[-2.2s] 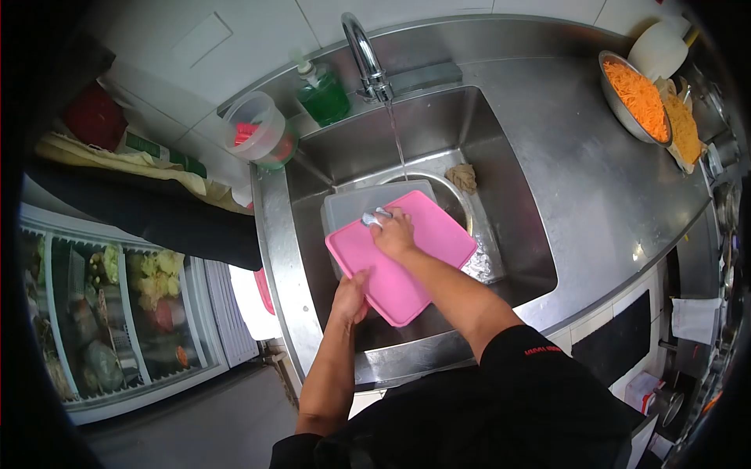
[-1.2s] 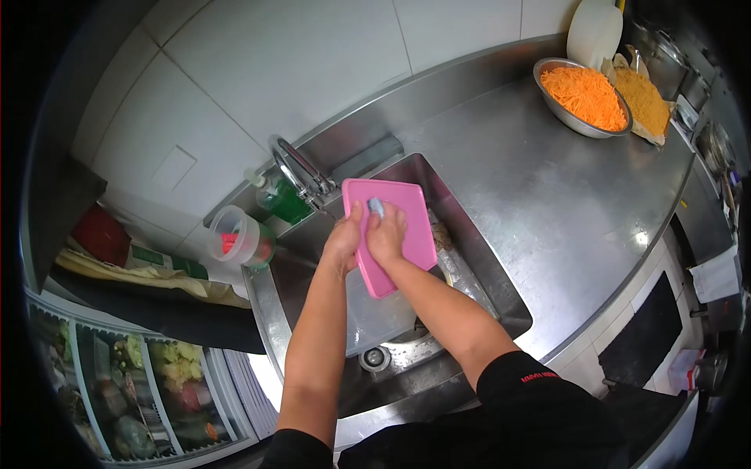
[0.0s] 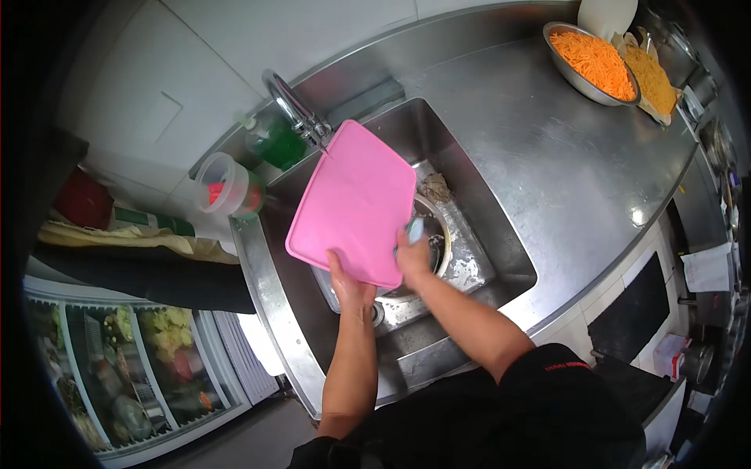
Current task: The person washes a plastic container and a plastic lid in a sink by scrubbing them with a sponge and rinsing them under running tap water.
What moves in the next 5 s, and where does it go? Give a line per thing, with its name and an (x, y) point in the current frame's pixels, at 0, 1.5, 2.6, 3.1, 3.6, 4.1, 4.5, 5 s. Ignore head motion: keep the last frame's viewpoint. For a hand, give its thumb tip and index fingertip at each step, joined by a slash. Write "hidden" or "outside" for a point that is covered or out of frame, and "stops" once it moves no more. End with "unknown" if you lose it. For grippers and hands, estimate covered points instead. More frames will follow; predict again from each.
pink plastic lid: (354, 204) (349, 211) (334, 203) (361, 203) (342, 229) (320, 228) (315, 221) (328, 243)
blue-green sponge: (415, 231) (392, 255) (384, 237) (348, 244) (410, 220) (398, 225) (388, 241) (409, 248)
left hand: (325, 250)/(348, 232) (293, 248)/(324, 229) (331, 254)/(348, 238) (338, 251)/(350, 240) (285, 284)/(314, 260) (348, 275)/(358, 261) (335, 268)/(347, 255) (371, 305)/(366, 287)
right hand: (400, 231)/(409, 230) (397, 273)/(388, 260) (384, 248)/(382, 241) (353, 245)/(354, 233) (403, 214)/(419, 202) (394, 226)/(408, 213) (388, 245)/(402, 226) (408, 246)/(418, 237)

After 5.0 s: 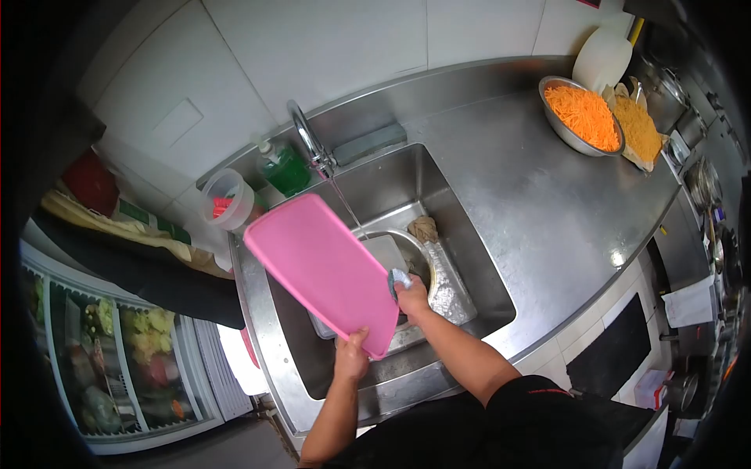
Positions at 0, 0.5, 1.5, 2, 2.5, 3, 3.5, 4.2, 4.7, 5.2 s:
pink plastic lid: (324, 270) (330, 259) (334, 257) (336, 271) (340, 253) (367, 284) (372, 268) (375, 273) (367, 266) (382, 282)
blue-green sponge: (398, 281) (380, 311) (364, 296) (396, 245) (364, 313) (357, 277) (351, 282) (326, 195) (326, 245) (347, 212)
left hand: (361, 329)/(356, 313) (361, 301)/(358, 293) (323, 293)/(340, 282) (312, 315)/(333, 304) (310, 297)/(334, 288) (350, 305)/(348, 289) (357, 296)/(353, 278) (349, 263)/(350, 250) (350, 259)/(355, 246) (361, 281)/(366, 267)
right hand: (397, 280)/(406, 272) (376, 311)/(380, 297) (363, 303)/(372, 289) (395, 256)/(402, 236) (372, 326)/(360, 318) (364, 285)/(355, 270) (346, 285)/(341, 274) (329, 204)/(328, 178) (331, 242)/(319, 235) (356, 222)/(349, 213)

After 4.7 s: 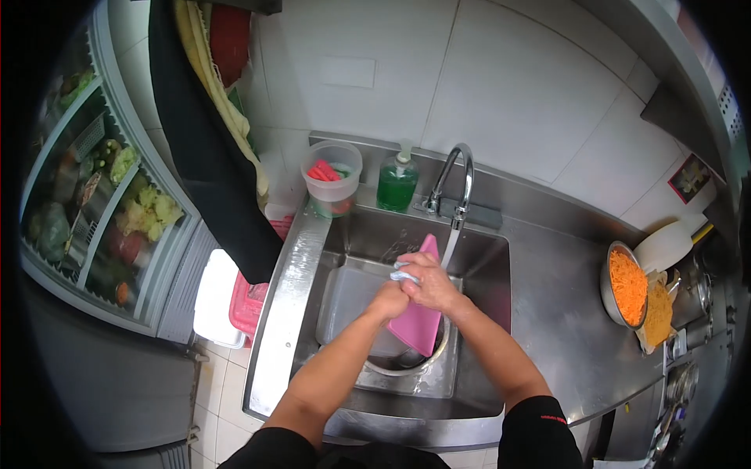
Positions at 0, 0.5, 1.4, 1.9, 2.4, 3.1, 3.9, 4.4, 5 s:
pink plastic lid: (418, 311) (427, 332) (409, 336) (429, 328) (416, 337) (420, 322) (394, 287) (386, 286) (386, 288)
blue-green sponge: (404, 274) (434, 259) (465, 276) (474, 262) (451, 263) (426, 276) (397, 313) (381, 329) (399, 344)
left hand: (410, 297)/(417, 289) (411, 321)/(419, 312) (386, 331)/(389, 322) (376, 352)/(380, 337) (393, 310)/(395, 309) (383, 309)/(384, 310) (339, 287)/(359, 285) (327, 290)/(351, 286) (328, 297)/(349, 292)
right hand: (410, 275)/(403, 263) (436, 271)/(433, 261) (478, 266)/(464, 269) (482, 253)/(473, 264) (452, 260)/(449, 266) (421, 271)/(429, 278) (392, 330)/(405, 310) (387, 335)/(387, 320) (398, 349)/(403, 338)

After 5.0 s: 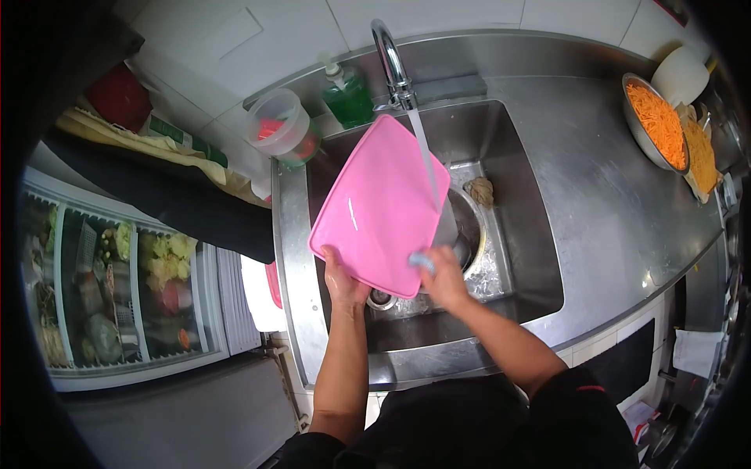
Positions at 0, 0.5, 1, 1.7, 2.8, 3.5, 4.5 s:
pink plastic lid: (380, 208) (389, 225) (391, 253) (412, 248) (462, 151) (455, 156) (382, 195)
blue-green sponge: (420, 261) (441, 249) (444, 222) (293, 116) (275, 105) stops
left hand: (323, 245)/(346, 229) (401, 269)/(406, 259) (399, 319)/(408, 304) (390, 277)/(394, 270) (433, 126)/(425, 131) (425, 117)/(417, 125) (327, 207)/(331, 205)
right hand: (423, 267)/(424, 254) (429, 244)/(445, 239) (440, 228)/(447, 220) (270, 119)/(290, 112) (638, 256)/(659, 248) (613, 240)/(634, 225) (595, 144)/(619, 147)

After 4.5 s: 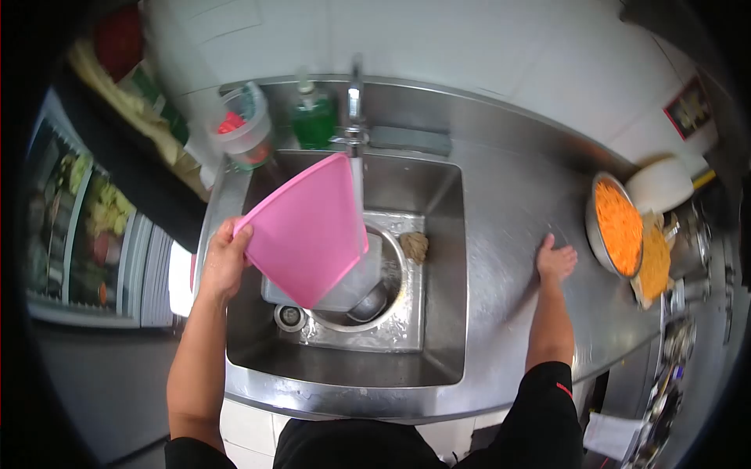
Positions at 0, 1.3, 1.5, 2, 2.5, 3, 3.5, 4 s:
pink plastic lid: (306, 230) (282, 277) (278, 296) (285, 302) (283, 299) (342, 243) (379, 243) (253, 223)
left hand: (251, 226)/(256, 224) (244, 279)/(250, 273) (255, 289)/(259, 280) (278, 319)/(282, 308) (264, 319)/(270, 311) (329, 217)/(337, 214) (318, 240)/(298, 225) (221, 216)/(225, 211)
right hand: (544, 234)/(568, 242) (337, 169)/(321, 166) (203, 217)/(209, 205) (194, 248)/(204, 206) (254, 201)/(271, 185) (347, 189)/(351, 197) (433, 254)/(424, 251) (348, 288)/(351, 300)

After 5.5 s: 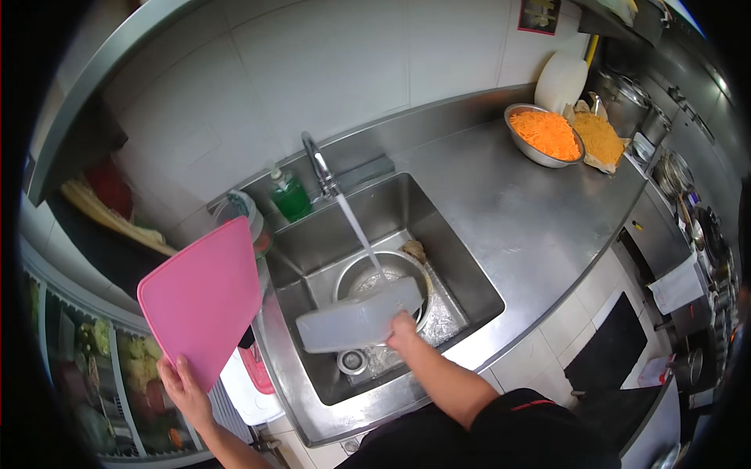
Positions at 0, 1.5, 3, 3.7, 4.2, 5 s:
pink plastic lid: (203, 299) (197, 330) (202, 350) (211, 353) (217, 372) (271, 391)
translucent rectangular plastic container: (358, 317) (402, 270) (398, 254) (357, 265) (331, 285) (419, 240)
left hand: (177, 357)/(177, 354) (180, 387)/(187, 387) (183, 401)/(188, 400) (191, 407)/(197, 406) (196, 422)/(200, 421) (244, 447)/(246, 445)
right hand: (401, 307)/(388, 306) (426, 307)/(423, 308) (434, 260)/(426, 262) (398, 299)/(388, 297) (370, 328)/(375, 323) (502, 263)/(464, 277)

